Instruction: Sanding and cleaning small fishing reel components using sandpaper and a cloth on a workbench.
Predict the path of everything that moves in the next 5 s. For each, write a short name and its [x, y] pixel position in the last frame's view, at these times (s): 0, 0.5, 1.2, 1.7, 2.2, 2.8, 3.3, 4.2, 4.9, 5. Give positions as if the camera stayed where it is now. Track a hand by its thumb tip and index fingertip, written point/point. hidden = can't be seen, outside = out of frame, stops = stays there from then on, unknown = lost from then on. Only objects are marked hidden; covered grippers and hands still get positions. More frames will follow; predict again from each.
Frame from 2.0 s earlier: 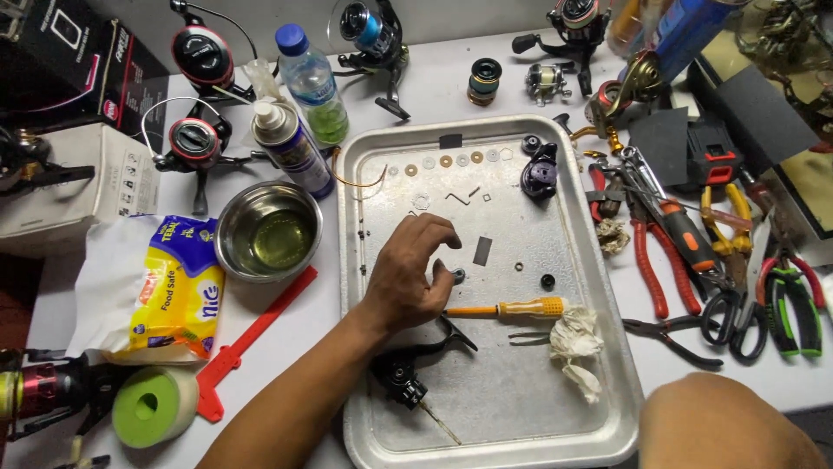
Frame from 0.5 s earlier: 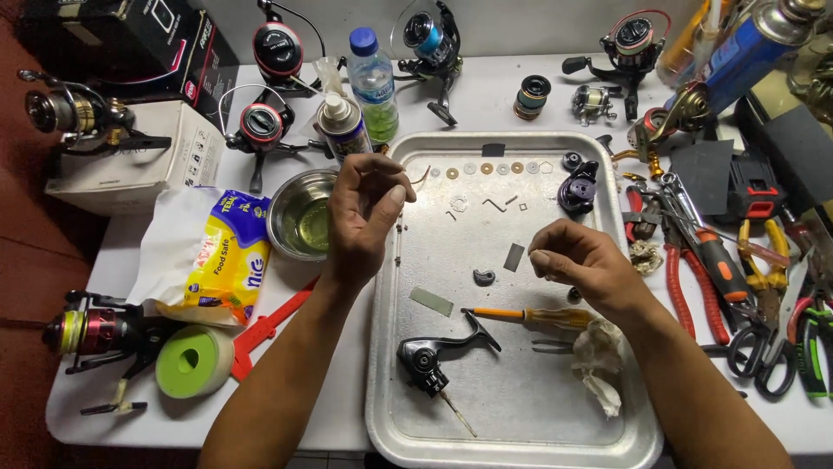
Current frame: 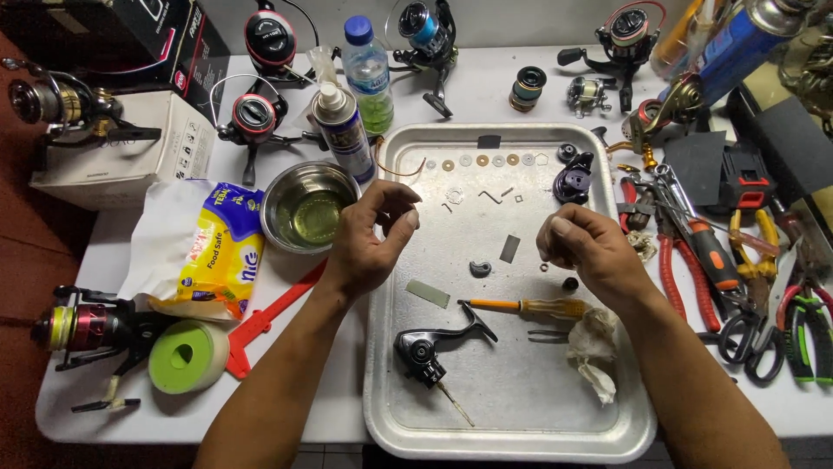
black fishing reel body with shaft: [420, 353] [420, 353] [420, 353] [420, 353] [420, 353] [420, 353] [420, 353] [419, 354] [485, 244] [489, 247]
left hand: [415, 213]/[417, 199] [414, 212]/[416, 201] [376, 192]/[377, 180] [383, 195]/[384, 183] [396, 200]/[399, 192] [390, 200]/[390, 190] [386, 198]/[389, 189] [428, 222]/[420, 211] [458, 251]/[473, 219] [461, 250]/[476, 222]
right hand: [552, 222]/[542, 237] [607, 192]/[602, 213] [505, 214]/[510, 238] [501, 195]/[499, 187] [544, 194]/[542, 209] [411, 278]/[406, 270] [421, 261]/[415, 255] [458, 337]/[446, 322] [501, 274]/[500, 295] [504, 280]/[504, 301]

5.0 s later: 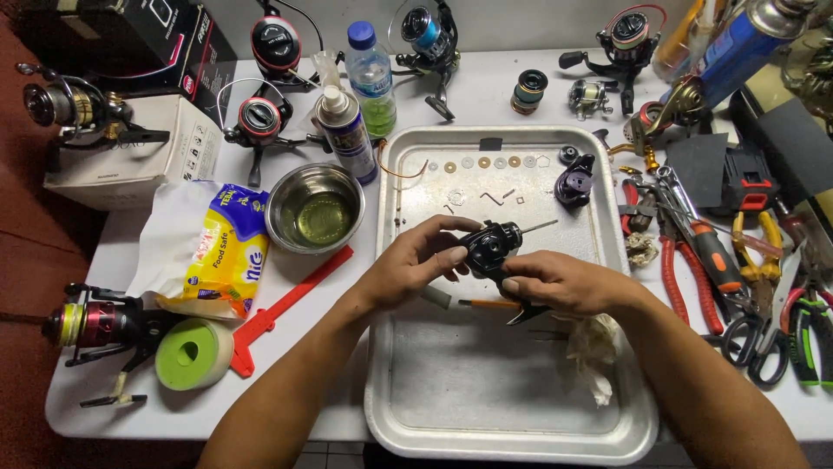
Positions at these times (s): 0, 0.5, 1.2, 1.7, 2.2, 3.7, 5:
black fishing reel body with shaft: [491, 248] [486, 278] [490, 256] [496, 260] [495, 255] [504, 269] [520, 288]
left hand: [463, 250]/[478, 223] [484, 273]/[494, 256] [493, 273]/[490, 237] [500, 287]/[496, 236] [497, 284]/[499, 238] [499, 288]/[511, 257] [510, 302]/[527, 280]
right hand: [506, 280]/[506, 301] [531, 283]/[528, 281] [517, 273]/[513, 243] [519, 273]/[511, 246] [519, 270]/[508, 228] [539, 263]/[527, 255] [543, 253]/[536, 280]

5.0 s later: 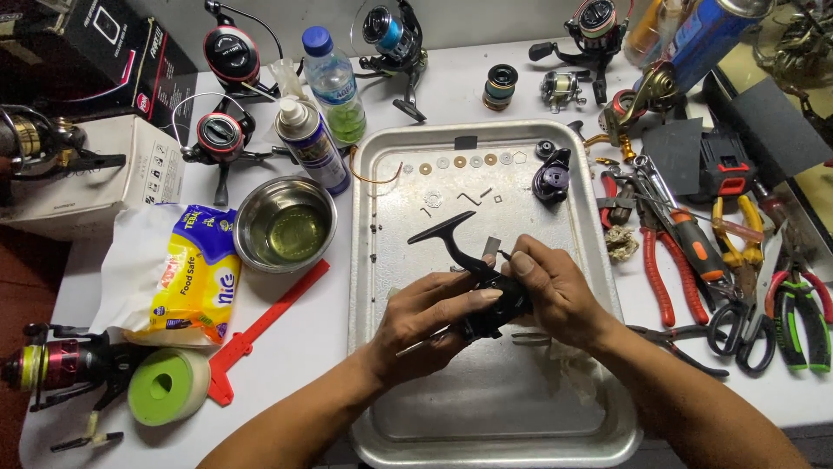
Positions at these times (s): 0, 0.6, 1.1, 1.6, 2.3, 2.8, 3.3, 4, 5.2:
black fishing reel body with shaft: [492, 300] [479, 302] [450, 377] [449, 380] [443, 390] stops
small black curved reel cover: [510, 262] [531, 258] [497, 293] [483, 299] [496, 253] [473, 284] [467, 277] [472, 308] [474, 302]
crumpled stained white cloth: [573, 365] [573, 365] [573, 365] [573, 365] [573, 365] [573, 365] [573, 365] [534, 317] [485, 282]
left hand: [483, 314]/[497, 293] [479, 328]/[477, 279] [460, 416]/[458, 361] [469, 414]/[438, 366] [476, 403]/[425, 349] [467, 282]/[473, 270] [444, 279]/[450, 260] [456, 294]/[469, 279] [467, 287]/[469, 259]
right hand: [518, 257]/[513, 285] [542, 226]/[515, 253] [512, 292]/[488, 292] [493, 313]/[479, 300] [491, 269]/[491, 261] [486, 288]/[473, 290] [567, 319]/[564, 291] [539, 305]/[537, 278] [481, 282]/[474, 271]

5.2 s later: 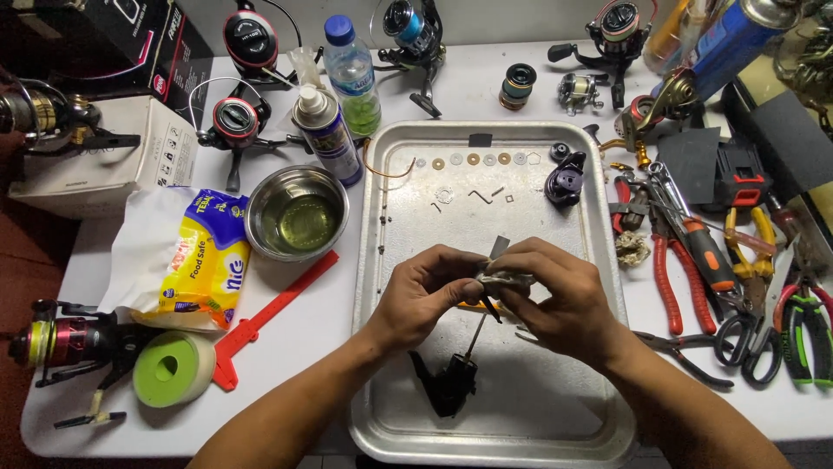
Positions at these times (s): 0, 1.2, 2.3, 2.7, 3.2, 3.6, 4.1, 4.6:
small black curved reel cover: [487, 300] [474, 273] [485, 294] [486, 294] [486, 280] [486, 279] [474, 273] [467, 271]
crumpled stained white cloth: [505, 279] [502, 300] [494, 276] [494, 277] [497, 268] [495, 268] [529, 236] [517, 246]
left hand: [481, 285]/[484, 257] [476, 288]/[475, 260] [476, 277]/[481, 265] [483, 277]/[488, 268] [481, 270]/[487, 265] [481, 267]/[486, 264] [466, 258]/[479, 247] [455, 251]/[478, 242]
right hand: [496, 280]/[490, 268] [488, 287]/[480, 279] [483, 273]/[479, 276] [482, 273]/[479, 274] [483, 266]/[486, 263] [482, 263]/[484, 262] [522, 241]/[528, 235] [508, 248]/[519, 231]

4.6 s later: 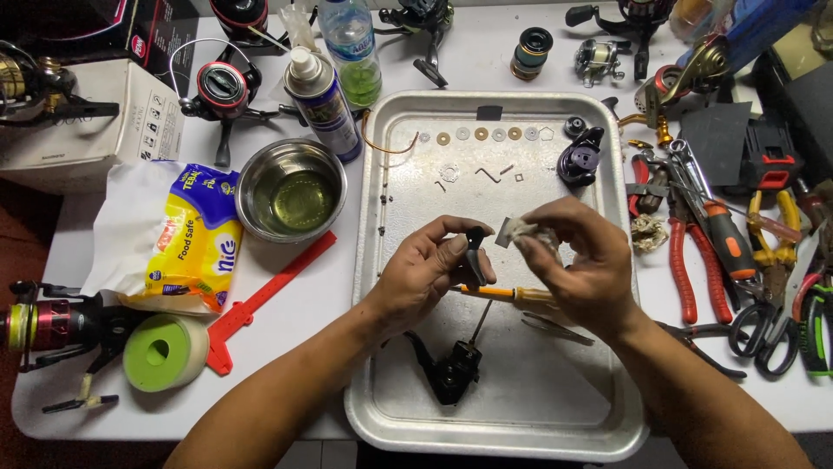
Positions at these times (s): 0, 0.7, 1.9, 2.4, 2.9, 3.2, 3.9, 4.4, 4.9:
small black curved reel cover: [474, 257] [474, 284] [471, 254] [477, 255] [479, 256] [487, 256] [483, 251] [487, 253] [480, 248]
crumpled stained white cloth: [531, 233] [487, 276] [555, 248] [528, 261] [520, 261] [517, 262] [520, 255] [518, 261] [510, 264]
left hand: [461, 236]/[486, 226] [476, 253]/[493, 242] [468, 238]/[479, 222] [474, 248]/[474, 219] [475, 246]/[479, 231] [483, 259]/[486, 241] [484, 260]/[489, 242] [477, 251]/[479, 236] [483, 257]/[479, 233]
right hand: [519, 233]/[531, 215] [489, 276]/[482, 275] [538, 261]/[530, 255] [504, 262]/[500, 238] [501, 267]/[498, 241] [507, 269]/[499, 243] [514, 269]/[528, 249] [509, 263]/[509, 238] [512, 257]/[487, 245]

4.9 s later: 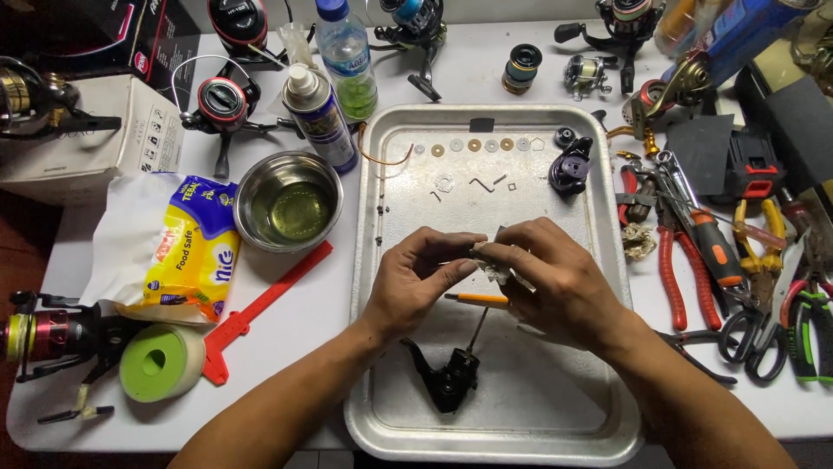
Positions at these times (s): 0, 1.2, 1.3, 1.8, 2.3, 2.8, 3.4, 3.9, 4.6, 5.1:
small black curved reel cover: [472, 255] [479, 244] [480, 250] [479, 282] [485, 296] [480, 281] [482, 261] [482, 259] [488, 275] [471, 261]
crumpled stained white cloth: [501, 271] [526, 235] [544, 220] [520, 260] [511, 277] [513, 277] [506, 277] [498, 265] [513, 247] [516, 242]
left hand: [475, 264]/[471, 241] [477, 268]/[473, 244] [471, 262]/[473, 240] [462, 253]/[480, 246] [472, 261]/[483, 252] [478, 272]/[484, 259] [476, 271]/[480, 259] [483, 269]/[484, 264] [479, 262]/[484, 248] [480, 279]/[475, 238]
right hand: [503, 264]/[478, 252] [530, 238]/[523, 227] [544, 231]/[538, 217] [522, 269]/[505, 243] [500, 285]/[489, 264] [493, 276]/[489, 265] [489, 281]/[488, 266] [489, 265]/[495, 270] [508, 248]/[512, 248] [513, 250]/[511, 225]

